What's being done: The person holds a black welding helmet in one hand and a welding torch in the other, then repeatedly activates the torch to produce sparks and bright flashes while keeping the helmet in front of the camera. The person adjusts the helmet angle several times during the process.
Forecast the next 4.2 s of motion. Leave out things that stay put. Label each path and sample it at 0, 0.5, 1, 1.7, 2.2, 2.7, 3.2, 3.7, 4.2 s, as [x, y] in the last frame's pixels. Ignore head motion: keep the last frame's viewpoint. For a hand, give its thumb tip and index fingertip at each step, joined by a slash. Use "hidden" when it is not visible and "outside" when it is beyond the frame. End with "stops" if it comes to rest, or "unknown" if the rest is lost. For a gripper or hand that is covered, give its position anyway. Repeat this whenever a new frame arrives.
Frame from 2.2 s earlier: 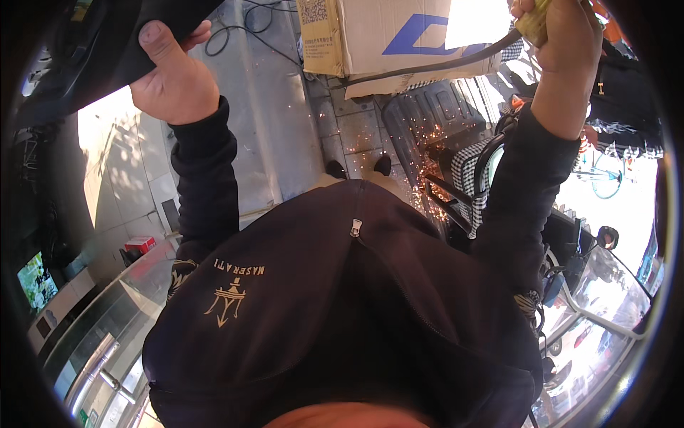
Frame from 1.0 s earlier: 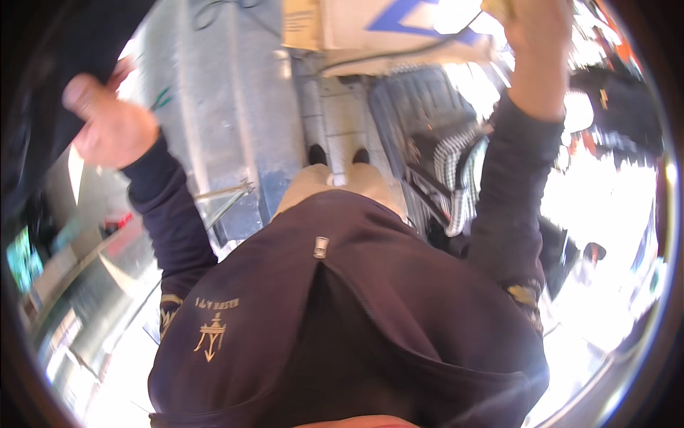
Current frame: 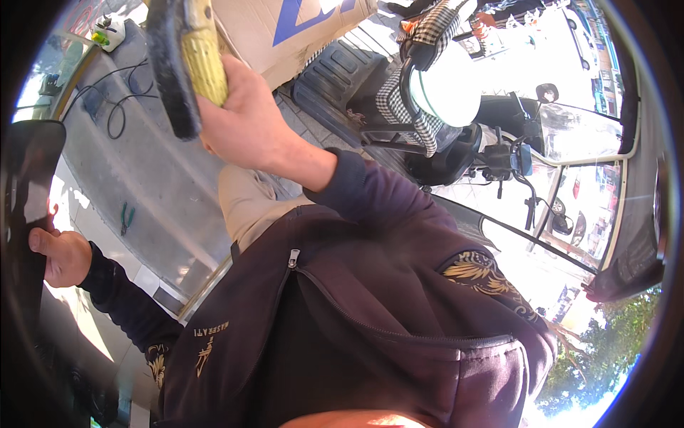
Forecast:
black welding helmet: [27, 214] [51, 208] [58, 171] hidden hidden hidden hidden hidden hidden
yellow and black welding torch (electrode holder): [187, 37] [190, 45] [225, 1] outside outside hidden hidden hidden hidden
left hand: [31, 233]/[33, 211] [52, 213]/[53, 214] [63, 206]/[60, 194] [72, 44]/[81, 33] [67, 54]/[72, 49] unknown
right hand: [183, 92]/[192, 91] [193, 117]/[206, 102] [227, 58]/[228, 49] outside outside outside outside unknown

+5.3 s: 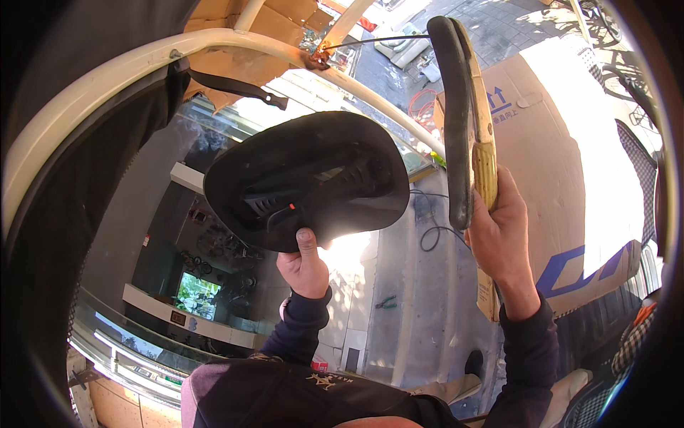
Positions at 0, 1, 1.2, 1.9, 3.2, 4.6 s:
black welding helmet: [306, 180] [309, 165] [310, 157] [289, 156] [296, 168] [296, 166]
yellow and black welding torch (electrode holder): [470, 126] [457, 127] [456, 126] [457, 133] [459, 140] [466, 137]
left hand: [304, 233]/[312, 221] [307, 227]/[312, 211] [309, 223]/[315, 207] [292, 222]/[302, 209] [296, 227]/[302, 217] [297, 222]/[300, 207]
right hand: [466, 184]/[467, 174] [456, 182]/[460, 175] [454, 182]/[458, 175] [452, 190]/[460, 179] [455, 196]/[459, 188] [459, 195]/[460, 188]

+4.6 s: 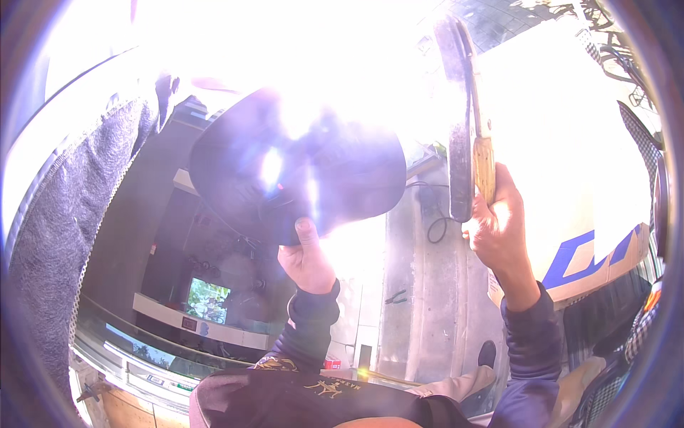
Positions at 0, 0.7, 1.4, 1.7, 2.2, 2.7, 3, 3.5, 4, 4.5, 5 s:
yellow and black welding torch (electrode holder): [469, 123] [465, 123] [459, 122] [459, 121] [459, 120] [458, 120] [455, 117] [459, 116] [476, 118] [462, 121] [459, 122]

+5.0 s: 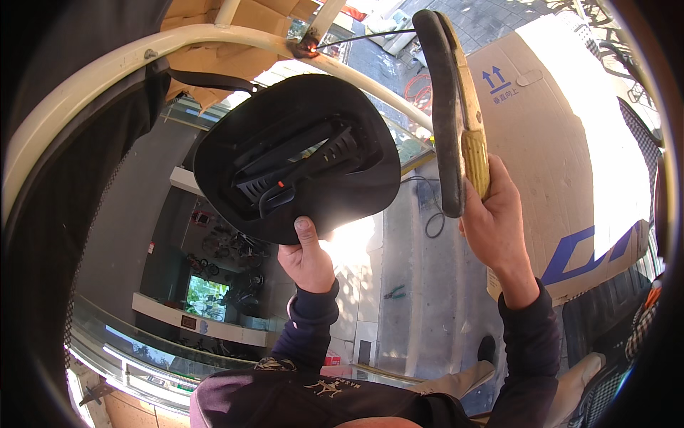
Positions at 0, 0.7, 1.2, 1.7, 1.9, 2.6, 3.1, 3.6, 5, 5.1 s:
black welding helmet: [297, 157] [297, 138] [269, 165] [284, 165] [281, 166] [290, 160] [287, 154] [286, 162] stops
yellow and black welding torch (electrode holder): [458, 116] [450, 116] [410, 137] [463, 124] [459, 125] [451, 123] [459, 120] [470, 117] [456, 116] [457, 116]
left hand: [300, 220]/[310, 211] [301, 208]/[311, 196] [287, 226]/[299, 206] [294, 228]/[296, 213] [292, 229]/[294, 212] [296, 223]/[302, 210] stops
right hand: [457, 174]/[460, 169] [453, 172]/[462, 160] [455, 178]/[470, 154] [458, 183]/[461, 171] [455, 183]/[459, 173] [449, 180]/[453, 171] [459, 186]/[460, 173] [463, 173]/[462, 165] [454, 175]/[456, 172] [454, 175]/[456, 173]

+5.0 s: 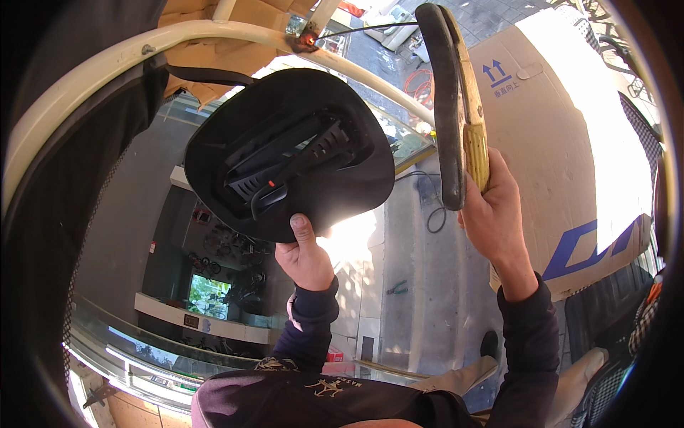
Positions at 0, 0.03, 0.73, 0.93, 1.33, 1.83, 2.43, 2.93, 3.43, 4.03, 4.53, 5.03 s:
yellow and black welding torch (electrode holder): [458, 108] [459, 108] [475, 110] [475, 105] [461, 105] [458, 104] [454, 103] [475, 106] [461, 103] [456, 104] stops

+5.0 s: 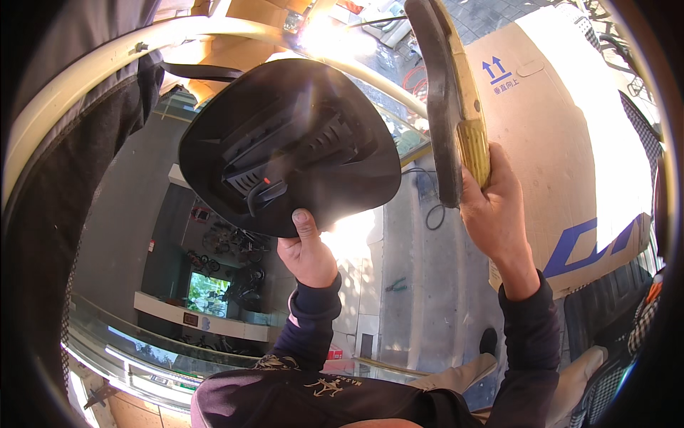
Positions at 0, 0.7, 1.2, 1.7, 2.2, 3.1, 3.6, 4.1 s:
black welding helmet: [290, 148] [280, 160] [282, 156] [287, 154] [289, 149] [282, 153] stops
yellow and black welding torch (electrode holder): [454, 103] [469, 107] [456, 94] [455, 98] [453, 99] [480, 108] [461, 97] [449, 95]
right hand: [456, 165]/[462, 158] [463, 172]/[463, 158] [455, 160]/[459, 149] [456, 162]/[460, 154] [455, 161]/[458, 156] [468, 173]/[467, 162] [455, 167]/[459, 157] [449, 161]/[457, 154]

